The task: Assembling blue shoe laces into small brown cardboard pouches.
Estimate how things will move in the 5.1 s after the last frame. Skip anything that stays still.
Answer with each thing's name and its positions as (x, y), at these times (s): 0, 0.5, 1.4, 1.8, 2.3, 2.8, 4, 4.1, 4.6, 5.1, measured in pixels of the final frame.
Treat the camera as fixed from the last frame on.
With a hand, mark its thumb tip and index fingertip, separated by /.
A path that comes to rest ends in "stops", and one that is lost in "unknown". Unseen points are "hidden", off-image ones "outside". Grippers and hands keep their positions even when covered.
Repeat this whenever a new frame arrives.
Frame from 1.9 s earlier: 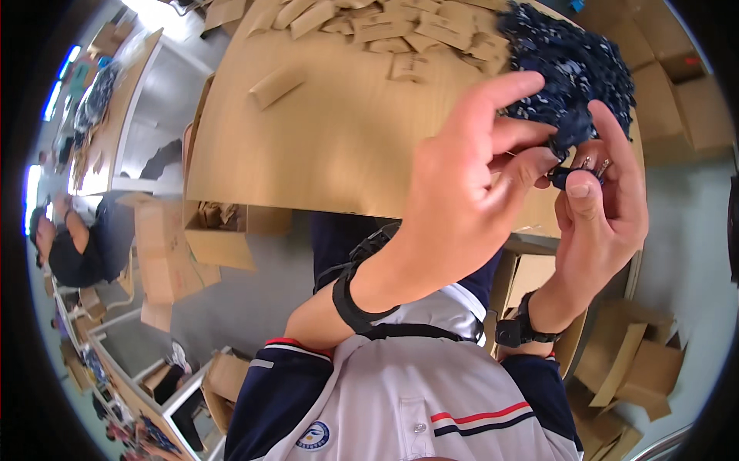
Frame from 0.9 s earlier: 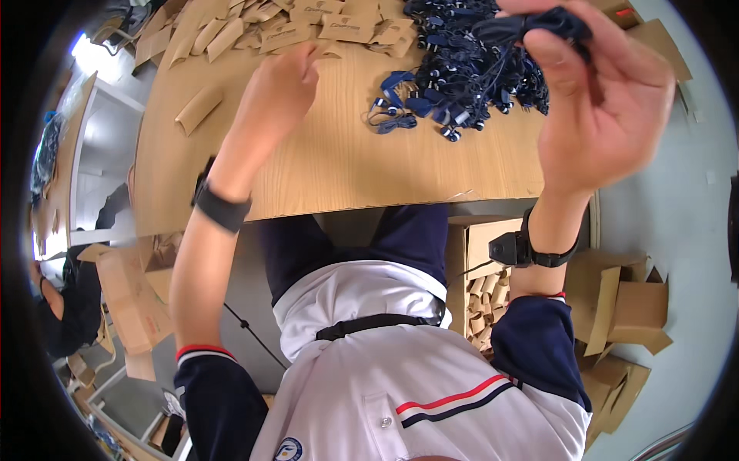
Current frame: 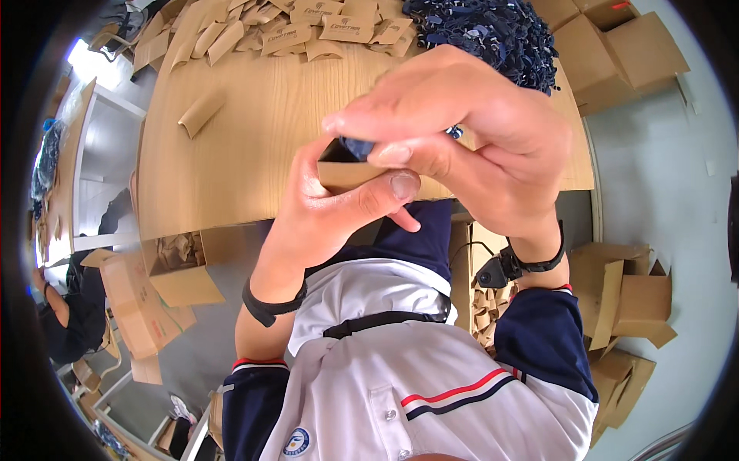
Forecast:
small brown cardboard pouch: (352, 174) (347, 181) (410, 109) (390, 115) (389, 152) (400, 152) (398, 167) (415, 133) (424, 166) (430, 195)
left hand: (408, 183)/(410, 153) (386, 195)/(393, 183) (366, 117)/(370, 76) (344, 119)/(349, 89) (337, 113)/(339, 106) (366, 133)/(355, 130) (403, 179)/(414, 110) (409, 140)/(402, 108) (397, 128)/(399, 107) (410, 179)/(426, 184)
right hand: (397, 138)/(369, 118) (380, 183)/(354, 163) (417, 122)/(424, 96) (446, 104)/(417, 90) (391, 142)/(337, 160) (353, 171)/(366, 133) (422, 163)/(426, 152) (419, 152)/(422, 147) (421, 130)/(418, 118) (397, 206)/(397, 177)

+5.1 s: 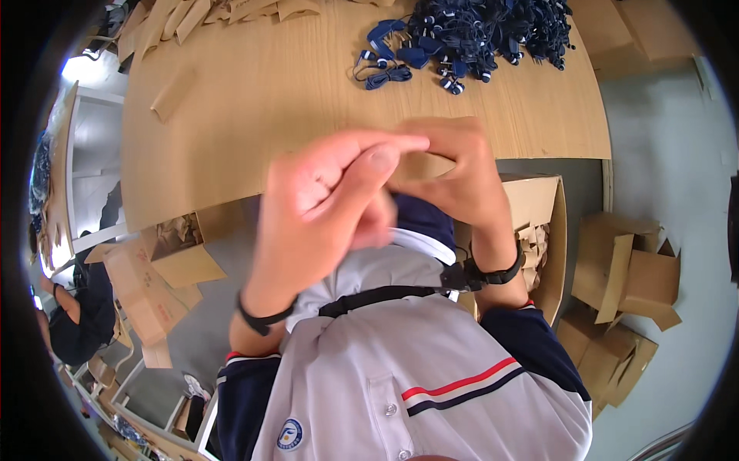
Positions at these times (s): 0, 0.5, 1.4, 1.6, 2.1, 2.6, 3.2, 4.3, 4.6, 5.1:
small brown cardboard pouch: (421, 167) (429, 218) hidden hidden hidden hidden hidden hidden hidden hidden
coiled blue earphone cord: (386, 76) (386, 76) (415, 84) (423, 86) (439, 87) (458, 74) (533, 15) (346, 114) (337, 144) hidden
small brown cardboard pouch: (298, 8) (298, 8) (298, 8) (298, 8) (298, 8) (298, 8) hidden (344, 149) (343, 159) (330, 126)
left hand: (390, 151)/(414, 154) (413, 222)/(427, 180) (378, 92)/(382, 73) (398, 96)/(397, 80) (405, 95)/(417, 99) (424, 72)/(421, 59) (291, 38)/(281, 23) (422, 152)/(418, 133) (398, 167)/(398, 153) (361, 135)/(378, 116)
right hand: (384, 179)/(382, 145) (440, 289)/(392, 250) (540, 212)/(545, 203) (443, 106)/(449, 66) (481, 64)/(482, 43) (464, 81)/(475, 58) (539, 8)/outside (397, 123)/(364, 92) (375, 161)/(347, 127) (384, 131)/(374, 83)

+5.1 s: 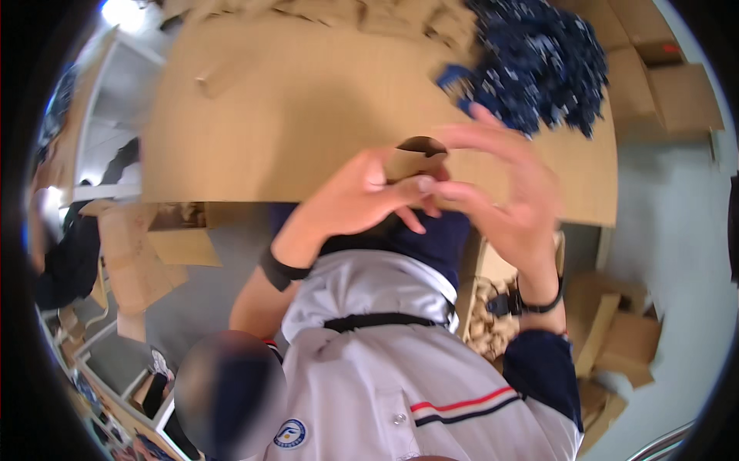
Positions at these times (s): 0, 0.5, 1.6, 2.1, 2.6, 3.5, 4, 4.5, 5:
small brown cardboard pouch: (413, 164) (528, 111) (495, 209) (493, 244) (521, 177) (442, 203) (475, 196) (520, 189) (464, 216)
left hand: (434, 178)/(446, 163) (509, 153)/(505, 113) (449, 207)/(422, 197) (459, 234)/(468, 148) (468, 199)/(486, 181) (392, 190)/(405, 176) (404, 198)/(424, 187) (461, 205)/(457, 226) (443, 222)/(482, 158)
right hand: (455, 182)/(462, 140) (521, 173)/(528, 158) (415, 204)/(425, 170) (421, 236)/(429, 195) (467, 186)/(484, 127) (399, 212)/(430, 142) (423, 208)/(431, 158) (471, 200)/(472, 144) (471, 202)/(475, 191)

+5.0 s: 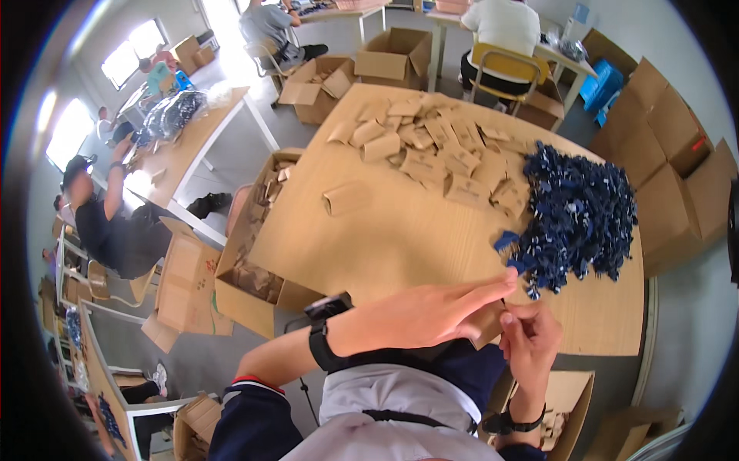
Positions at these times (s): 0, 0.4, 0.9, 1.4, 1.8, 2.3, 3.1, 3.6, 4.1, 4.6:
small brown cardboard pouch: (487, 323) (491, 294) (493, 327) (482, 382) (518, 371) (565, 383) hidden hidden hidden hidden
coiled blue earphone cord: hidden hidden hidden hidden hidden hidden (497, 226) (565, 216) (524, 256) (558, 257)
left hand: (476, 331)/(505, 289) (485, 277)/(495, 276) (482, 311)/(487, 305) (497, 365)/(495, 365) (498, 380)/(524, 348) (482, 368)/(516, 302) (421, 287)/(422, 247) (533, 250)/(531, 209) (520, 268)/(519, 238) (462, 196)/(483, 176)
right hand: (498, 322)/(502, 314) (501, 299)/(502, 285) (497, 330)/(508, 304) (471, 408)/(470, 381) (510, 358)/(494, 345) (550, 383)/(559, 371) (503, 234)/(499, 222) (622, 197)/(621, 179) (552, 271)/(565, 249) (556, 260)/(561, 246)

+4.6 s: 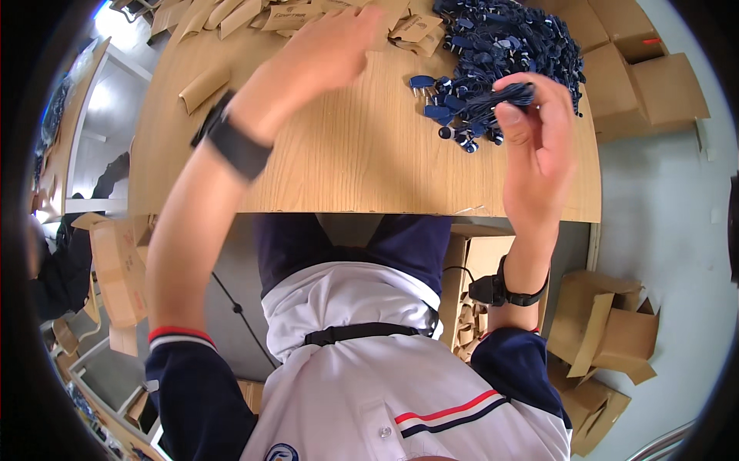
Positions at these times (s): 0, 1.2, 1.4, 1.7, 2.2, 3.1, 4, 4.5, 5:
coiled blue earphone cord: (506, 98) (418, 151) (399, 160) (386, 169) hidden hidden hidden hidden hidden
small brown cardboard pouch: hidden (404, 181) (391, 184) (382, 182) (358, 145) (400, 147) (420, 172) (438, 180) (446, 188)
left hand: (350, 45)/(377, 17) (456, 203)/(452, 181) (441, 203)/(438, 179) (417, 201)/(418, 188) (376, 134)/(407, 122) (371, 184)/(372, 161) (447, 145)/(411, 154) (405, 184)/(408, 87) (415, 199)/(391, 173)
right hand: (503, 102)/(508, 82) (467, 158)/(429, 121) (446, 160)/(416, 130) (414, 175)/(394, 160) (404, 179)/(408, 137) (450, 149)/(442, 123) (358, 189)/(388, 129) (384, 217)/(393, 180) (382, 221)/(394, 170)

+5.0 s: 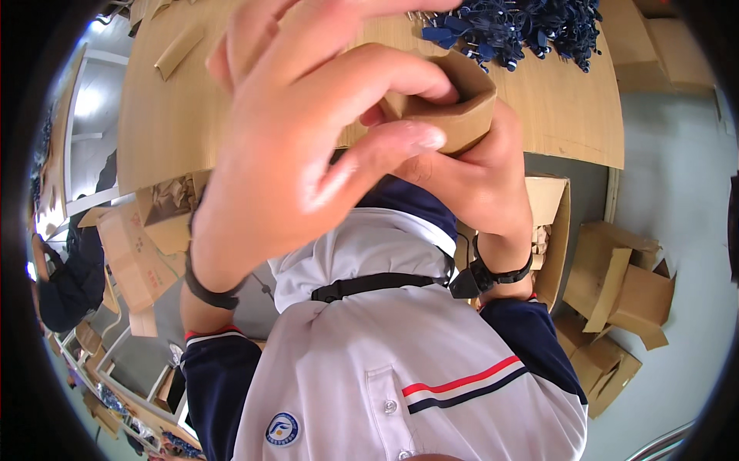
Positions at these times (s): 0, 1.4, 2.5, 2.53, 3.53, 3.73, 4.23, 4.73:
small brown cardboard pouch: (453, 106) (438, 73) (441, 226) (438, 230) hidden hidden hidden hidden
left hand: (412, 119)/(378, 88) (452, 93)/(451, 64) (462, 185)/(470, 196) (459, 189)/(465, 199) (361, 134)/(335, 40) (342, 122)/(322, 49) (320, 112)/(293, 37) outside
right hand: (374, 151)/(384, 89) (472, 94)/(468, 89) (415, 250)/(391, 194) (427, 264)/(388, 206) (542, 251)/(546, 245) (544, 226)/(542, 215) outside unknown

